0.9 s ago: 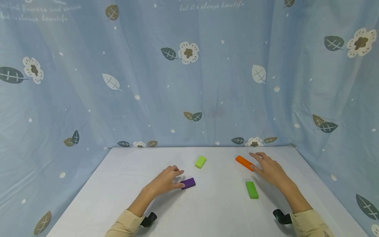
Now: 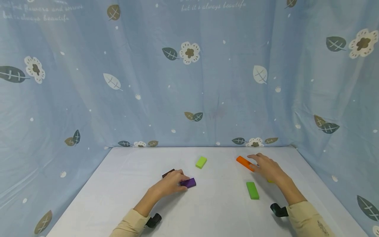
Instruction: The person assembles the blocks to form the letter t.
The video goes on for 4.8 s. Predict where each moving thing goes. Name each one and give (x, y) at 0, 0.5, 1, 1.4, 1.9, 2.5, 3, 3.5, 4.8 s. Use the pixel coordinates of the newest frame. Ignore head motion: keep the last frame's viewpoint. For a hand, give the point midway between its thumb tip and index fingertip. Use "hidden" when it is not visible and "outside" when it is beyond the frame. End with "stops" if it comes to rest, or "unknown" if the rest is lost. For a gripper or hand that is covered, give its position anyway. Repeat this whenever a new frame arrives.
right hand: (249, 163) (251, 163) (251, 162) (250, 166) (246, 167) (243, 168) stops

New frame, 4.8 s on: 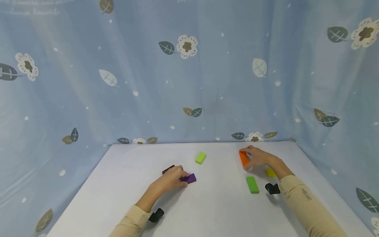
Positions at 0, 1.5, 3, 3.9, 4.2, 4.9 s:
long orange block: (245, 159) (239, 160) (221, 170) (214, 175) (213, 175) (211, 179)
right hand: (241, 161) (236, 160) (218, 172) (210, 178) (209, 178) (207, 181)

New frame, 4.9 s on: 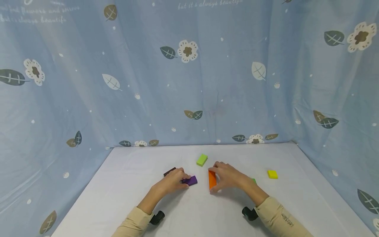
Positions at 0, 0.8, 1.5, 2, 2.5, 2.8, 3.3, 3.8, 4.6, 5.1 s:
purple block: (189, 181) (189, 181) (189, 181) (189, 181) (189, 181) (189, 181) (189, 181) (190, 181) (193, 177) (196, 173)
left hand: (188, 184) (188, 184) (188, 185) (188, 185) (188, 185) (188, 185) (188, 185) (187, 185) (191, 179) (194, 175)

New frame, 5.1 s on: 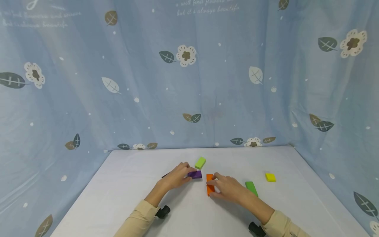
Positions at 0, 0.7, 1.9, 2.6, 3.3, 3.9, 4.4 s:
purple block: (194, 175) (199, 172) (203, 171) stops
left hand: (193, 177) (197, 174) (201, 172) stops

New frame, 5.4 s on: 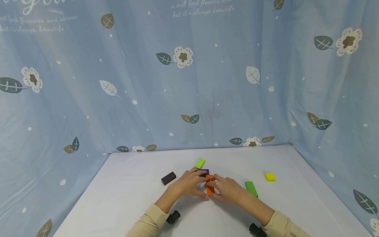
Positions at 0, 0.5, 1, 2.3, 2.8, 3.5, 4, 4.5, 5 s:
right hand: (207, 192) (207, 194) (207, 193) (210, 170) (205, 163) (201, 163) (200, 165) stops

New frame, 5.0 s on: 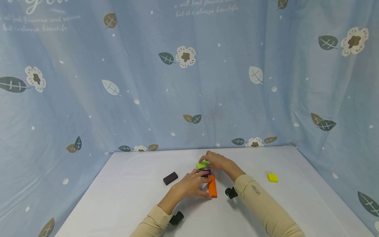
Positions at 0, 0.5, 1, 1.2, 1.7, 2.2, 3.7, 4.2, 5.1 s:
lime green block: (203, 165) (203, 165) (205, 166) (206, 165) (209, 164) (211, 165) (218, 168) (218, 171) (218, 173)
right hand: (202, 167) (202, 168) (205, 167) (206, 167) (208, 166) (210, 167) (218, 170) (219, 172) (219, 174)

